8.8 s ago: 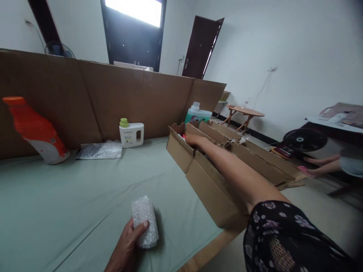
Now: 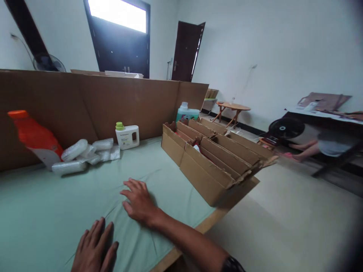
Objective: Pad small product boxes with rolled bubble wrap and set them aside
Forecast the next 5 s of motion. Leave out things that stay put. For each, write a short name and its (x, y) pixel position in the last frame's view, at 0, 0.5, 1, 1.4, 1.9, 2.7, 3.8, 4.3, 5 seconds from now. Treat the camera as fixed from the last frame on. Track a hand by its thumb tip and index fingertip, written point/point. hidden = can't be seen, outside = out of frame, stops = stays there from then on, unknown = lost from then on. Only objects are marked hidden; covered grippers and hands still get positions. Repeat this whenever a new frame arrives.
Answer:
small cardboard box with red and white pouch: (209, 172) (192, 184) (162, 206) (124, 208) (113, 173) (112, 170) (105, 170) stops
bubble wrap sheet: hidden hidden hidden hidden hidden hidden (49, 258) (73, 249) (73, 251)
left hand: (111, 241)/(112, 223) (113, 242)/(115, 225) (101, 260)/(86, 235) (82, 271)/(61, 250) (86, 206)/(83, 190) (72, 199)/(71, 190) (3, 255)/(35, 238) (38, 263)/(42, 245) outside/(27, 256)

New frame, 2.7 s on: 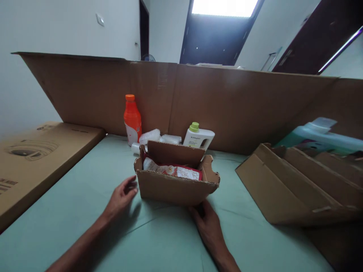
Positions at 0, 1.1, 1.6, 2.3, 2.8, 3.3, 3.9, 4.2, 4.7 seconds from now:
small cardboard box with red and white pouch: (175, 178) (172, 178) (172, 178) (172, 178) (172, 178) (172, 178) (173, 181) (175, 171) (174, 167)
bubble wrap sheet: hidden (109, 236) (126, 248) (124, 244) (122, 248) (130, 248) (130, 248) (130, 248) (125, 238)
left hand: (135, 186)/(136, 175) (91, 206)/(107, 204) (104, 236)/(109, 215) (94, 236)/(100, 214) (95, 240)/(98, 216) (123, 211)/(117, 182) (148, 204)/(145, 181) (152, 185)/(149, 164) (92, 227)/(93, 209)
right hand: (191, 205)/(192, 199) (193, 205)/(194, 193) outside/(108, 270) (128, 263)/(138, 235) outside (211, 214)/(215, 194) (193, 206)/(194, 198) (193, 194)/(193, 183) (187, 237)/(180, 221)

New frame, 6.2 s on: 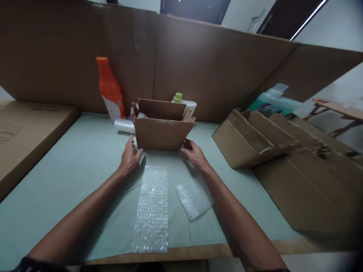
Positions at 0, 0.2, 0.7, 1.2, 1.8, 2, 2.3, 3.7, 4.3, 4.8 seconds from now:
bubble wrap sheet: (152, 209) (152, 206) (159, 181) (158, 187) (154, 175) stops
bubble wrap sheet: (193, 199) (195, 197) (192, 199) (194, 211) (161, 243) (165, 246) (159, 219) (155, 213) (157, 193) (158, 195)
right hand: (183, 150)/(182, 143) (199, 179)/(198, 173) (203, 187)/(202, 182) (212, 197)/(209, 194) (184, 215)/(184, 202) (186, 208)/(185, 206) (175, 183)/(172, 177) (179, 224)/(160, 209) (163, 200)/(159, 189) (172, 208)/(168, 196)

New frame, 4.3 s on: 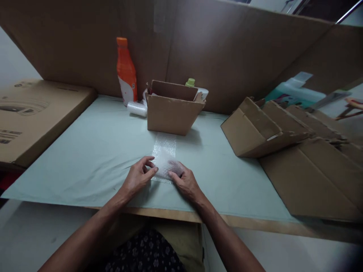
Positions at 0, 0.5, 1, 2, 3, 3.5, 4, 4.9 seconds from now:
small cardboard box with red and white pouch: (173, 110) (173, 110) (173, 110) (173, 110) (173, 110) (178, 110) (170, 139) (167, 138)
bubble wrap sheet: (165, 145) (165, 145) (163, 156) (166, 166) (169, 171) (178, 166) hidden hidden
bubble wrap sheet: (164, 165) (165, 168) (161, 174) (165, 178) (167, 172) (173, 171) hidden hidden
left hand: (157, 168)/(155, 160) (154, 172)/(152, 157) (152, 186)/(160, 168) (158, 174)/(162, 169) (166, 172)/(163, 165) (164, 106)/(167, 107) (148, 147)/(156, 150) (129, 145)/(114, 120)
right hand: (169, 172)/(167, 163) (177, 177)/(175, 167) (168, 177)/(164, 178) (171, 182)/(167, 175) (172, 177)/(173, 174) (180, 171)/(175, 166) unknown

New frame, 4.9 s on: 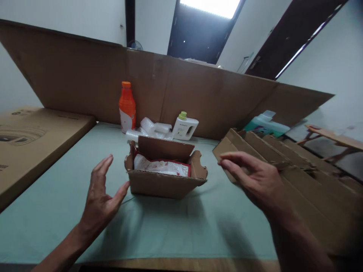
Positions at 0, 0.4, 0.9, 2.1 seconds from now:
small cardboard box with red and white pouch: (164, 172) (163, 172) (142, 165) (129, 166)
left hand: (127, 180)/(114, 157) (150, 181)/(140, 169) (119, 184)/(109, 170) (104, 199)/(86, 166)
right hand: (212, 161)/(208, 158) (181, 191)/(183, 178) (170, 189)/(173, 172) (149, 173)/(150, 163)

